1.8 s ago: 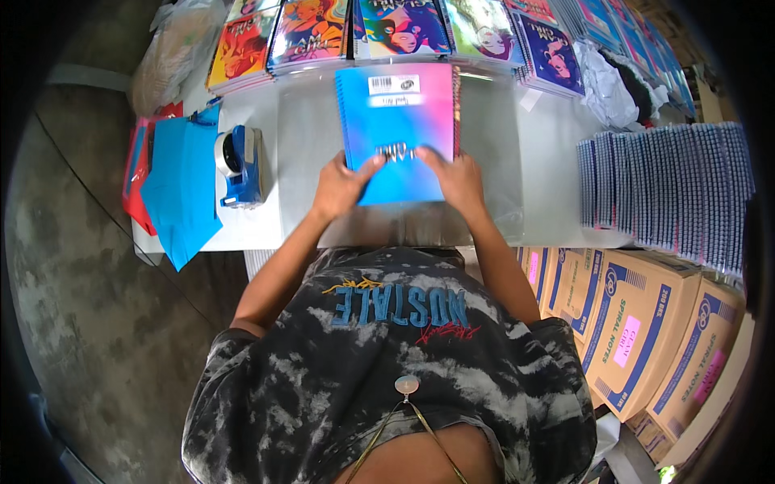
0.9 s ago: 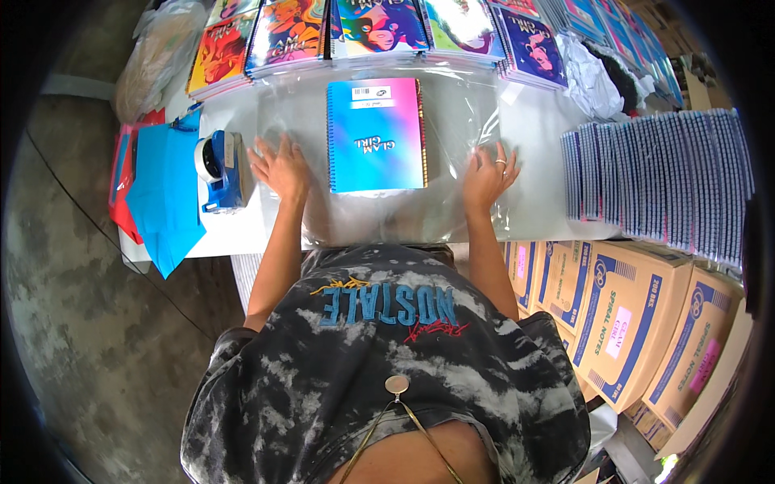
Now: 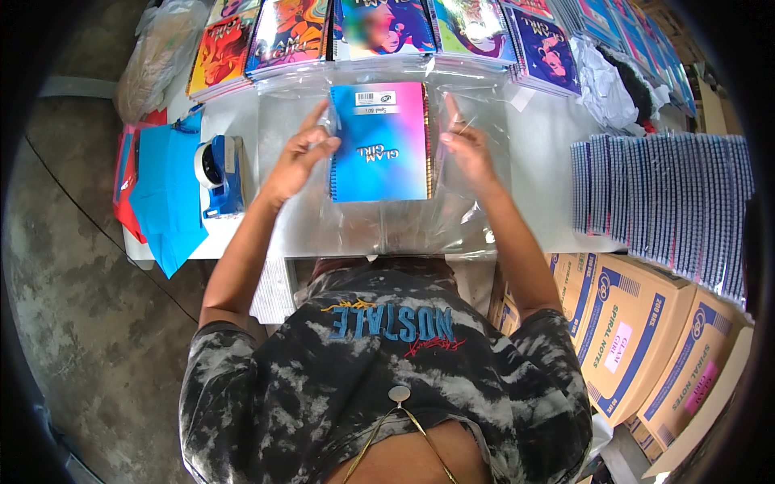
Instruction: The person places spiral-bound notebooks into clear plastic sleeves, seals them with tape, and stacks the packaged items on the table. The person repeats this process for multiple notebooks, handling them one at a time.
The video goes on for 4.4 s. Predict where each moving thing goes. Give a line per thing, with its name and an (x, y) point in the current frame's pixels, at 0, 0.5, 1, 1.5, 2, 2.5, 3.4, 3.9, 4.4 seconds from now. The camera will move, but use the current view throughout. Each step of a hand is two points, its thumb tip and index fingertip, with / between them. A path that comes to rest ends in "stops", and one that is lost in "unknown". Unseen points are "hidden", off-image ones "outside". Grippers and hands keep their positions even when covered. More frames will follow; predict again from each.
clear plastic wrapping sheet: (406, 208) (449, 150) (461, 148) (446, 156) (419, 189) (414, 183) (408, 180) (435, 162) (376, 168)
left hand: (334, 144)/(328, 155) (343, 136)/(349, 96) (383, 54)/(394, 53) (355, 141)/(336, 110) (405, 257)/(406, 207) (349, 255)/(357, 255) (216, 159)/(229, 160) (326, 146)/(308, 148) (313, 124)/(312, 108)
right hand: (443, 135)/(442, 146) (368, 160)/(378, 161) (366, 161)/(376, 161) (372, 151)/(373, 154) (373, 165)/(386, 169) (397, 174)/(380, 174) (393, 170)/(368, 114) (488, 143)/(502, 115) (407, 145)/(421, 102)

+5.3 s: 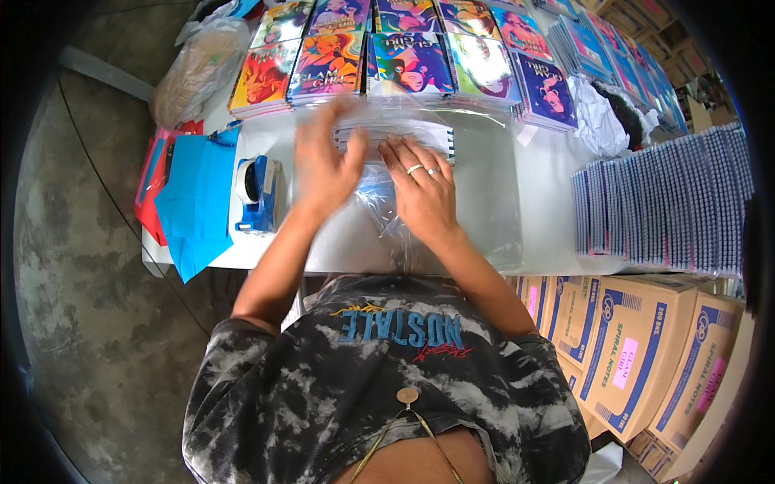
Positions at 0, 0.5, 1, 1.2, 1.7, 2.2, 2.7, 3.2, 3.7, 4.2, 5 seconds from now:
bundle of spiral notebooks with blue-pink cover: (390, 157) (390, 150) (387, 157) (387, 160) (390, 152) (390, 150) (380, 144) (391, 143) (386, 141) (387, 134) (379, 139)
clear plastic wrapping sheet: (387, 194) (390, 186) (395, 189) (396, 191) (396, 179) (394, 179) (374, 164) (382, 161) (375, 146) (372, 121) (375, 147)
left hand: (374, 132)/(336, 95) (374, 187)/(396, 166) (247, 211)/(255, 217) (246, 247)/(253, 251) (396, 174)/(396, 199) (443, 224)/(442, 229) (367, 173)/(335, 124) (206, 72)/(218, 65) (350, 160)/(351, 141) (353, 110)/(325, 66) (364, 189)/(373, 188)
right hand: (397, 174)/(384, 148) (401, 165)/(400, 152) (405, 168)/(404, 172) (406, 167)/(406, 175) (404, 173)/(397, 165) (352, 155)/(359, 103) (395, 166)/(419, 111) (441, 156)/(447, 140) (375, 122)/(375, 87) (382, 162)/(377, 130) (396, 158)/(393, 159)

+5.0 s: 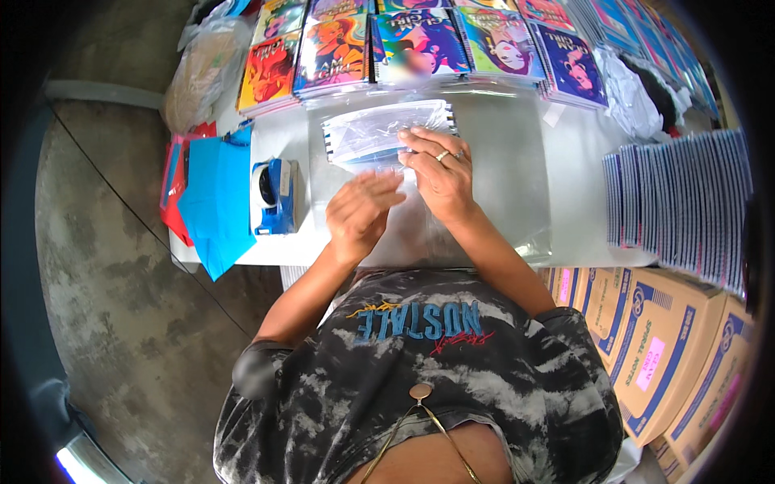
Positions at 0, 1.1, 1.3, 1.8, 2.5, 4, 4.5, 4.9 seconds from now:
tall stack of wrapped notebooks: (678, 203) (678, 203) (678, 203) (678, 203) (678, 203) (691, 202) (722, 234) (740, 236)
left hand: (378, 189)/(387, 189) (235, 205)/(248, 205) (394, 163)/(405, 186) (374, 189)/(353, 165) unknown
right hand: (410, 154)/(406, 157) (419, 151)/(421, 162) (418, 154)/(412, 158) (388, 170)/(378, 124) unknown

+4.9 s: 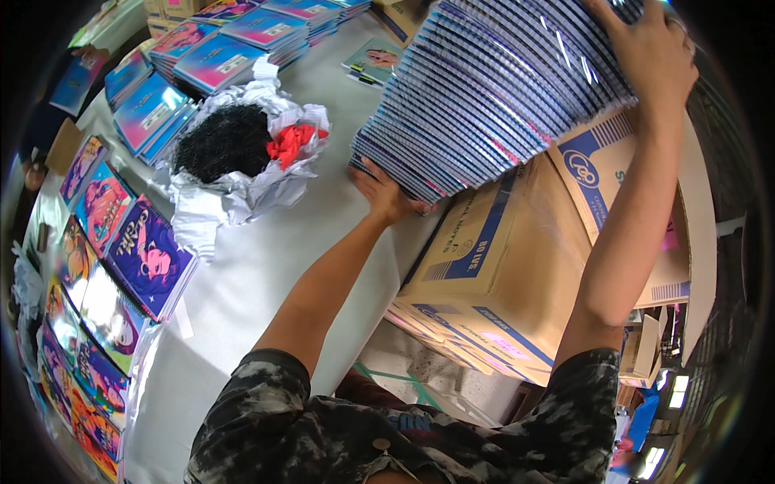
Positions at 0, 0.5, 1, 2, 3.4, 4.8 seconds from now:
tall stack of wrapped notebooks: (484, 91) (457, 89) (480, 82) (420, 127) stops
clear plastic wrapping sheet: hidden hidden hidden (209, 432) (222, 414) (222, 414)
dark purple notebook with blue back: (150, 257) (150, 257) (150, 257) (150, 257) (155, 249) (213, 451)
navy and green illustrated notebook: (101, 381) (101, 381) (101, 381) (101, 381) (102, 388) (194, 479)
left hand: (427, 205)/(359, 163) (409, 193)/(358, 144) (317, 338)/(301, 307) outside/(181, 483) (149, 397)/(113, 382) (255, 477)/(224, 467)

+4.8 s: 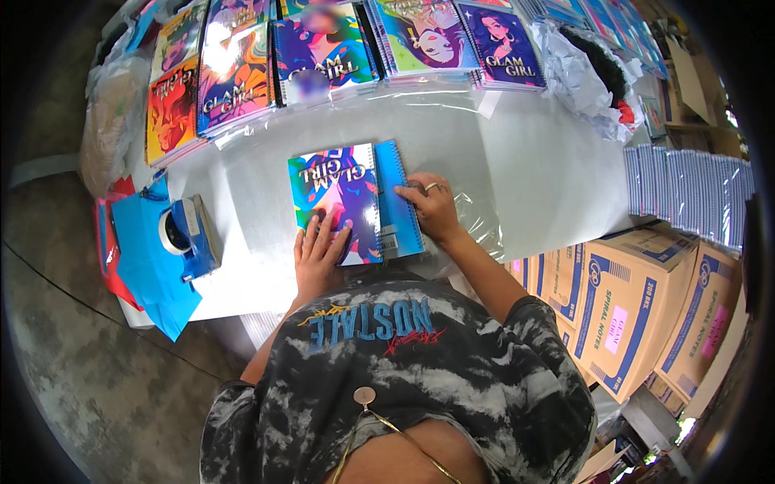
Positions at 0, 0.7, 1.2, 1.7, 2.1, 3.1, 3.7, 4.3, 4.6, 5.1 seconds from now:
green notebook with purple-haired girl: (424, 36) (423, 30) (454, 4) (358, 197) (449, 162) (325, 147) (325, 147) (325, 147) hidden hidden
notebook with orange-haired girl: (235, 79) (235, 79) (239, 70) (267, 169) (321, 203) (297, 224) (297, 224) (297, 224) hidden hidden
red and yellow illustrated notebook: (173, 113) (173, 113) (173, 113) (173, 113) (173, 113) (342, 208) (335, 204) stops
cream notebook with girl in sunglasses: (178, 42) (178, 42) (178, 42) (178, 42) (178, 42) (178, 42) (169, 44) (167, 35) (324, 194) (323, 188)
multicolored illustrated notebook: outside outside outside outside outside outside outside outside (417, 62) (373, 161)
left hand: (354, 262)/(349, 226) (325, 139)/(312, 104) (271, 94)/(255, 67) (301, 227)/(299, 197) (345, 257)/(345, 235) (283, 202)/(291, 185) (197, 35)/(189, 20) (167, 30)/(161, 32) (292, 210)/(296, 194) (285, 213)/(299, 190)
right hand: (411, 196)/(400, 190) (436, 40)/(469, 27) (464, 3)/outside (391, 189)/(398, 175) (475, 167)/(472, 144) (412, 156)/(414, 140) outside outside (476, 34)/(458, 19) (393, 143)/(401, 128)

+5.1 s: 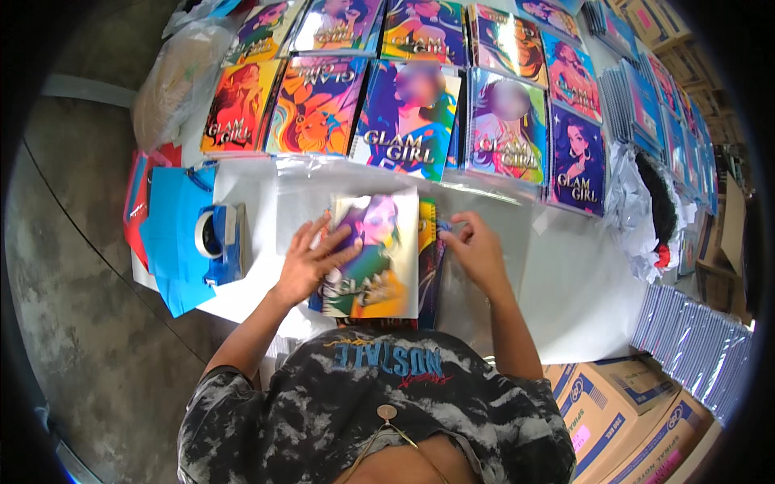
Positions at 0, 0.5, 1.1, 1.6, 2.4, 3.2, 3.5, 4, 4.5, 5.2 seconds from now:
red and yellow illustrated notebook: (376, 269) (376, 269) (376, 269) (376, 269) (376, 269) (376, 269) (368, 330) hidden hidden hidden
violet notebook with dark-haired girl: (339, 24) (345, 19) (336, 102) (269, 226) (379, 258) hidden hidden hidden hidden hidden
orange and maroon illustrated notebook: (509, 44) (509, 43) (570, 61) (392, 248) (434, 248) (438, 239) (426, 254) hidden hidden hidden
pink illustrated notebook with blue back: (572, 75) (572, 75) (572, 75) (572, 75) (586, 70) (382, 243) (372, 260) (387, 317) (393, 324) (370, 345)
left hand: (328, 262)/(350, 248) (343, 32)/(294, 21) (297, 135)/(288, 127) (264, 279)/(256, 266) (345, 276)/(318, 239) (366, 253)/(325, 216) (360, 263)/(334, 222) (361, 338)/(339, 250) (368, 336)/(364, 265) (363, 310)/(366, 282)
right hand: (449, 233)/(461, 221) (498, 49)/(532, 48) (609, 56)/(612, 49) (432, 252)/(446, 243) (611, 92)/(621, 93) (430, 250)/(432, 239) (399, 285)/(415, 249) (391, 344)/(452, 281) (410, 347)/(459, 291) (411, 337)/(437, 313)

